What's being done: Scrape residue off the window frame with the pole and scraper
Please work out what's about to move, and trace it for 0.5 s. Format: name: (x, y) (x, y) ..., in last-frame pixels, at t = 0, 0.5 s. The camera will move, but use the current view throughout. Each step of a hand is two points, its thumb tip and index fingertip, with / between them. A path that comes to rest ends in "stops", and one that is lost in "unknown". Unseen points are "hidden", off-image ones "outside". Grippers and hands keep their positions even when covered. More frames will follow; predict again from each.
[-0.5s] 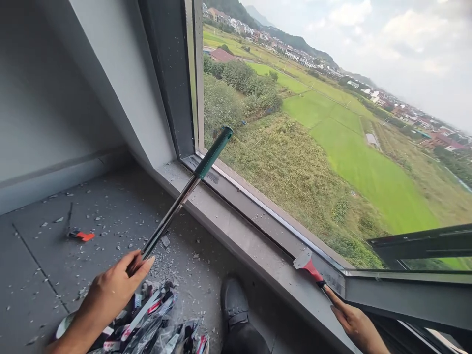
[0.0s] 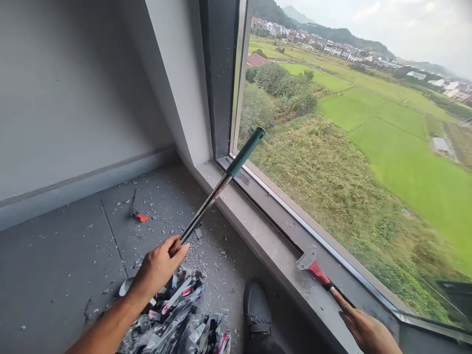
red-handled scraper: (322, 277) (303, 273)
left hand: (186, 244)/(182, 242) (177, 247)/(174, 243)
right hand: (343, 314)/(335, 292) (325, 298)/(315, 283)

